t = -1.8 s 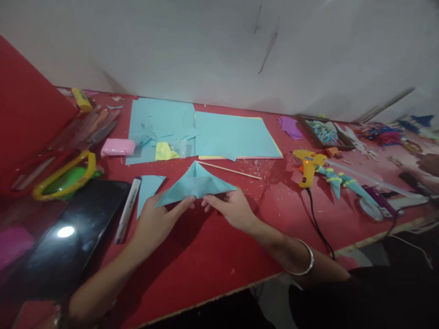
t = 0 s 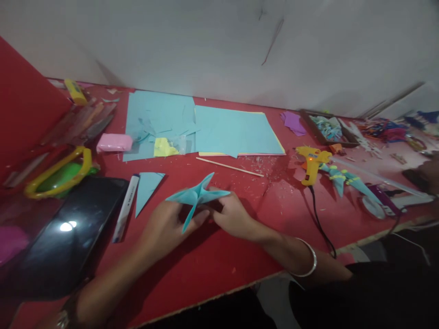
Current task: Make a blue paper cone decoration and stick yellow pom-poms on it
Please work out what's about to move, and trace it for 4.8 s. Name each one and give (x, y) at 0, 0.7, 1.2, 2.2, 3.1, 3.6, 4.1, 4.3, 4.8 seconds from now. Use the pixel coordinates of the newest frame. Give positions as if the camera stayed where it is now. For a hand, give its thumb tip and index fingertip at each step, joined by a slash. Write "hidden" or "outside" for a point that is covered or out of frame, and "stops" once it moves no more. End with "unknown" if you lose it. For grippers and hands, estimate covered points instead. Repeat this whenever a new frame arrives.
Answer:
folded blue paper triangle: (198, 196) (186, 201) (190, 197) (202, 197) (204, 208) (205, 218) (209, 223) stops
left hand: (206, 211)/(210, 204) (199, 206)/(193, 214) (199, 202)/(200, 205) (203, 206)/(186, 225) (197, 202)/(186, 220) (201, 203)/(210, 219) (201, 208)/(190, 229) (202, 210)/(195, 230) (205, 210)/(197, 226)
right hand: (203, 207)/(195, 210) (210, 191)/(212, 198) (208, 197)/(219, 202) (207, 196)/(215, 205) (198, 211)/(201, 219) (210, 212)/(196, 214) (211, 205)/(200, 198) (212, 206)/(203, 205) (208, 202)/(202, 203)

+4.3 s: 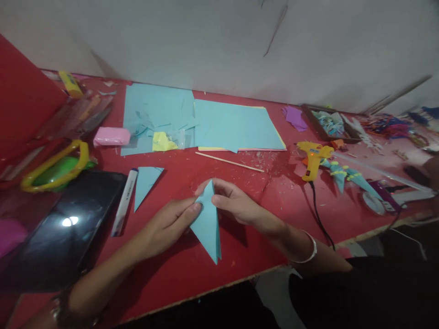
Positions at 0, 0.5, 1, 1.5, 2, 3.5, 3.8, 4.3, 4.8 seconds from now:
folded blue paper triangle: (208, 219) (208, 219) (203, 208) (204, 208) (203, 209) (202, 204) (203, 202) (197, 192) (198, 195)
left hand: (201, 204)/(193, 224) (203, 204)/(196, 221) (198, 196)/(190, 213) (200, 197)/(190, 214) (200, 199)/(189, 216) (196, 195)/(184, 215) (202, 200)/(195, 213) (196, 194)/(182, 217) (190, 189)/(180, 213)
right hand: (211, 200)/(202, 199) (207, 196)/(201, 197) (215, 186)/(213, 172) (216, 197)/(218, 176) (217, 193)/(223, 179) (201, 200)/(211, 209) (201, 198)/(217, 208) (197, 215)/(198, 185) (201, 217)/(194, 198)

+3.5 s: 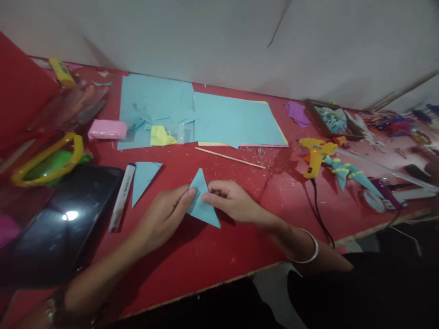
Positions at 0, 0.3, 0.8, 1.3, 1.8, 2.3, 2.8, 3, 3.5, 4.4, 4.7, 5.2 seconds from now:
folded blue paper triangle: (202, 200) (202, 198) (196, 188) (197, 191) (198, 189) (203, 196) (206, 191) (207, 191) (207, 189) (202, 190) (203, 187) (204, 187)
left hand: (195, 192)/(183, 211) (202, 197)/(194, 210) (195, 190)/(180, 214) (189, 185)/(178, 209) (191, 188)/(180, 210) (198, 193)/(186, 219) (205, 201)/(191, 219) (204, 199)/(194, 220) (202, 197)/(192, 221) (192, 186)/(181, 217) (198, 194)/(197, 219) (208, 206)/(205, 213)
right hand: (200, 197)/(210, 206) (200, 194)/(216, 205) (196, 211)/(197, 181) (201, 213)/(193, 195) (205, 206)/(196, 195) (202, 206)/(202, 201) (204, 194)/(212, 187) (205, 193)/(210, 175) (205, 187)/(217, 199) (210, 198)/(199, 201) (205, 194)/(217, 196) (203, 194)/(218, 194)

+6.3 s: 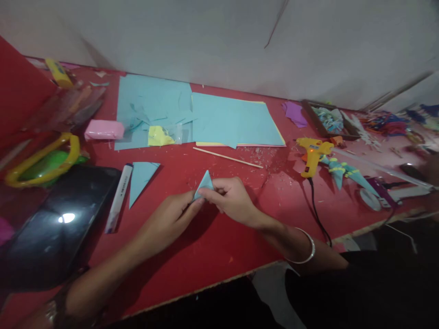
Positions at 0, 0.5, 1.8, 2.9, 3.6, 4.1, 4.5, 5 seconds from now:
folded blue paper triangle: (204, 186) (200, 183) (201, 180) (195, 194) (202, 203) (200, 205) (206, 197) (193, 177)
left hand: (205, 201)/(201, 214) (201, 193)/(195, 212) (197, 194)/(195, 222) (200, 201)/(179, 224) (205, 208)/(185, 231) (206, 209)/(186, 230) (197, 199)/(198, 227) (178, 180)/(182, 223)
right hand: (198, 190)/(216, 204) (198, 193)/(203, 204) (202, 191)/(211, 207) (204, 200)/(205, 207) (195, 209)/(196, 212) (201, 189)/(200, 207) (211, 174)/(202, 192) (205, 159)/(208, 177)

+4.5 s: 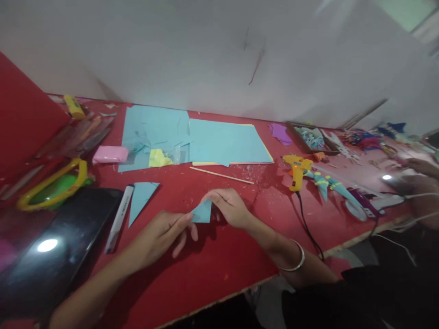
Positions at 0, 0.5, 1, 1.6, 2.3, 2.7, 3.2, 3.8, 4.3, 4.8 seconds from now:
folded blue paper triangle: (202, 213) (195, 193) (177, 179) stops
blue paper square sheet: hidden hidden hidden (211, 149) (204, 177) (209, 231) (205, 228) (208, 218) stops
left hand: (195, 215)/(196, 243) (178, 199)/(181, 239) (184, 204)/(190, 235) (190, 206)/(191, 233) (185, 208)/(187, 227) (187, 213)/(189, 216) (197, 231)/(204, 207) (198, 235)/(197, 201) (207, 239)/(198, 199) (206, 237)/(196, 199)
right hand: (207, 192)/(199, 209) (202, 178)/(205, 195) (194, 155)/(192, 160) (222, 166)/(217, 151) (231, 183)/(221, 188) (236, 239)/(231, 244) (218, 233)/(215, 237) (212, 222)/(213, 226) (197, 212)/(205, 214) (195, 211)/(204, 212)

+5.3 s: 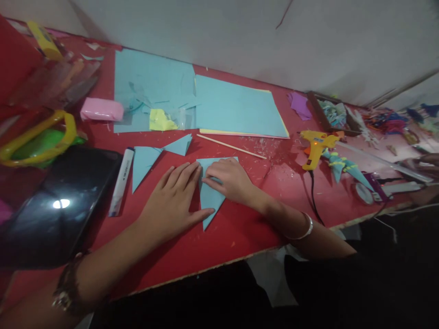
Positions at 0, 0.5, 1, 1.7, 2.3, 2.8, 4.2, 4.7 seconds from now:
left hand: (212, 208)/(202, 169) (212, 211)/(201, 165) (211, 220)/(199, 173) (205, 221)/(212, 195) (193, 223)/(216, 214) (193, 246)/(205, 233) (205, 226)/(207, 186) (204, 226)/(207, 186)
right hand: (201, 179)/(208, 180) (203, 177)/(207, 179) (201, 175)/(208, 177) (200, 176)/(208, 177) (201, 175)/(207, 177) (200, 176)/(208, 177) (227, 229)/(208, 229) (240, 198)/(228, 196)

